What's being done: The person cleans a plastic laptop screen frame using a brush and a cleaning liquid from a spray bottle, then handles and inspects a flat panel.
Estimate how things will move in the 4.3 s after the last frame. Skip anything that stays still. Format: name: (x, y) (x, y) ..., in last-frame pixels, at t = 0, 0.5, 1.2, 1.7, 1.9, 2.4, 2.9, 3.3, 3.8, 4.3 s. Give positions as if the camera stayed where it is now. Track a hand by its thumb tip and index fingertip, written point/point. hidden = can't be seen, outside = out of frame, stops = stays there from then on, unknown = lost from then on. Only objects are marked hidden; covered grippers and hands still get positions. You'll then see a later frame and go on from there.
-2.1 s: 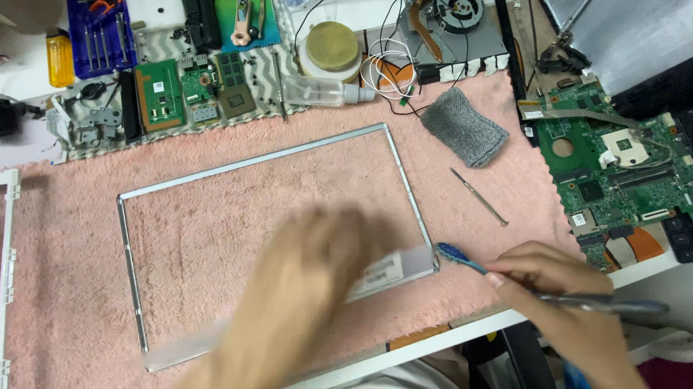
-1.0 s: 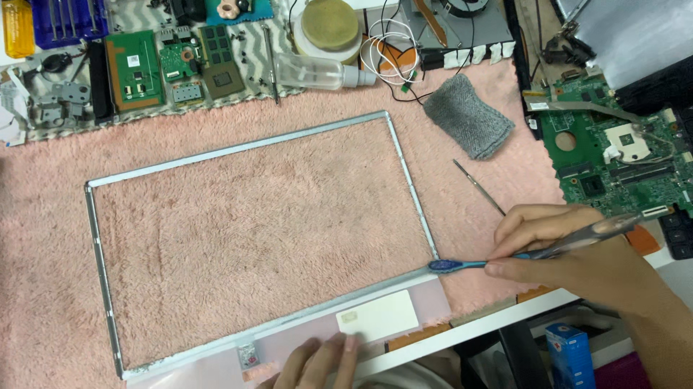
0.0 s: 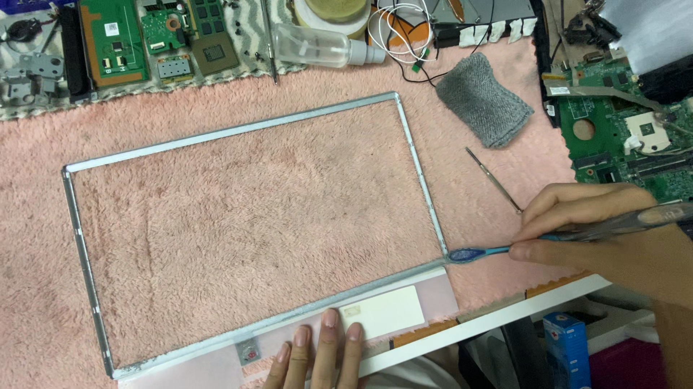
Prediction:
blue and grey toothbrush: (571, 234) (558, 236) (509, 236) (481, 235) (438, 259) (421, 259) (409, 270) (432, 276) (424, 272) (330, 292)
thin silver screen frame with labelled plastic flap: (257, 227) (258, 227) (269, 225) (269, 224) (271, 221) (279, 220) stops
left hand: (368, 384)/(357, 330) (369, 388)/(353, 334) (347, 343)/(352, 329) (338, 355)/(353, 330) (338, 356)/(352, 329) (345, 365)/(355, 331) (346, 371)/(355, 333) (350, 360)/(352, 335) (350, 363)/(354, 336) (349, 352)/(340, 338)
right hand: (518, 260)/(505, 249) (509, 255)/(495, 246) (467, 263)/(457, 258) (436, 270)/(435, 269) (402, 284)/(402, 282) (375, 283)/(372, 281) (361, 298)/(356, 293) (388, 287)/(387, 294) (379, 286)/(381, 285) (297, 319)/(292, 316)

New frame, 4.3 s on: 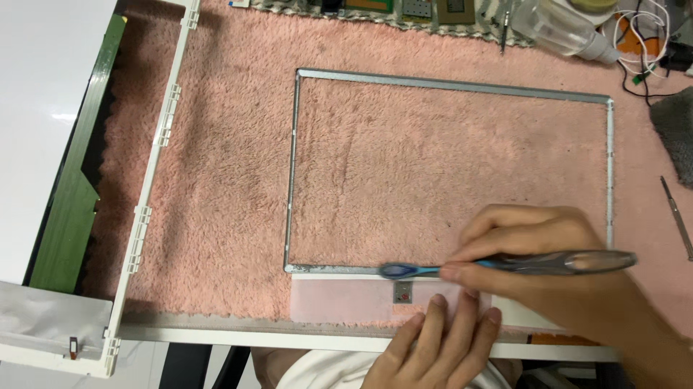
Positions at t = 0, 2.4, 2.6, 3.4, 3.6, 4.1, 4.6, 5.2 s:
blue and grey toothbrush: (507, 264) (333, 100) (341, 83) (365, 1) outside (404, 70) (414, 87) outside
right hand: (458, 277)/(451, 273) (293, 154)/(294, 144) (304, 139)/(295, 126) (323, 53)/(322, 32) (341, 19)/(349, 2) (356, 72)/(351, 46) (360, 75)/(358, 74) (658, 167)/(643, 181)

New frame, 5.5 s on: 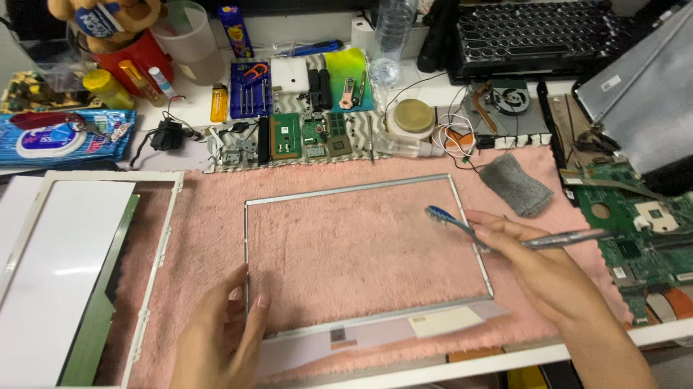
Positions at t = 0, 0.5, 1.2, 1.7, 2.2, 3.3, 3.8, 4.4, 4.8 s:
blue and grey toothbrush: (514, 242) (658, 216) (612, 257) (579, 246) (479, 222) (317, 200) (318, 215) (317, 210) (310, 260)
thin silver screen frame with labelled plastic flap: (361, 254) (369, 205) (381, 291) (371, 261) (338, 246) (322, 238) (321, 240) (304, 250) (296, 252)
left hand: (264, 302)/(249, 269) (201, 263)/(184, 209) (187, 328)/(199, 289) (221, 276)/(221, 236) (229, 295)/(224, 273) (264, 323)/(244, 285) (263, 324)/(241, 290) (260, 322)/(232, 285) (259, 324)/(225, 282)
right hand: (483, 234)/(473, 234) (660, 204)/(647, 218) (620, 245)/(602, 259) (571, 224)/(563, 246) (455, 219)/(450, 210) (280, 200)/(278, 196) (280, 220)/(288, 221) (282, 227)/(284, 224) (275, 267)/(275, 263)

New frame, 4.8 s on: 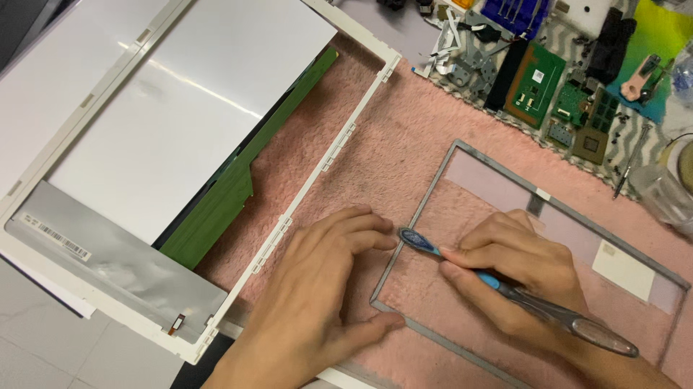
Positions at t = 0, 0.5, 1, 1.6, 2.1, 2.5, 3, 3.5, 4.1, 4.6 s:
blue and grey toothbrush: (507, 290) (480, 341) (459, 386) outside outside outside outside outside outside outside
thin silver screen frame with labelled plastic flap: (531, 292) (531, 292) (547, 300) (562, 313) (548, 301) (515, 282) (419, 243) (566, 305) (536, 295) (603, 319)
left hand: (408, 325)/(392, 249) (401, 321)/(401, 238) (406, 353)/(405, 278) (390, 338)/(384, 304) (378, 310)/(373, 306) (362, 302)/(364, 295) (281, 213)/(307, 225) outside outside outside
right hand: (442, 257)/(444, 253) (416, 309)/(418, 306) (414, 351)/(397, 330) (422, 375)/(428, 361) outside outside outside outside outside outside

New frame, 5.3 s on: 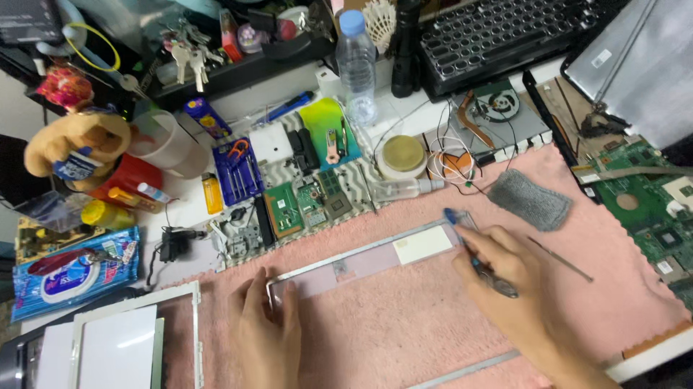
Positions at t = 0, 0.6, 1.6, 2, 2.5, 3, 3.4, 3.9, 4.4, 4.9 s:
blue and grey toothbrush: (479, 263) (426, 292) (424, 290) (444, 293) (357, 311) (478, 218) (426, 207) stops
thin silver screen frame with labelled plastic flap: (390, 319) (387, 322) (375, 319) (395, 315) (396, 319) (399, 321) (396, 325) (388, 318) (466, 263) (449, 264)
left hand: (288, 288)/(264, 271) (274, 303)/(259, 284) (272, 306)/(244, 277) (256, 317)/(245, 278) (263, 322)/(242, 287) (330, 285)/(336, 259) (349, 262)/(352, 251) (342, 261)/(347, 247) outside/(429, 291) (461, 384)/(464, 362)
right hand: (467, 250)/(460, 225) (414, 274)/(405, 258) (398, 282)/(384, 262) (419, 289)/(411, 279) (339, 316)/(327, 309) (454, 228)/(453, 217) (474, 204)/(465, 192) (511, 258)/(495, 254) (677, 196)/(643, 170) (609, 221)/(614, 177)

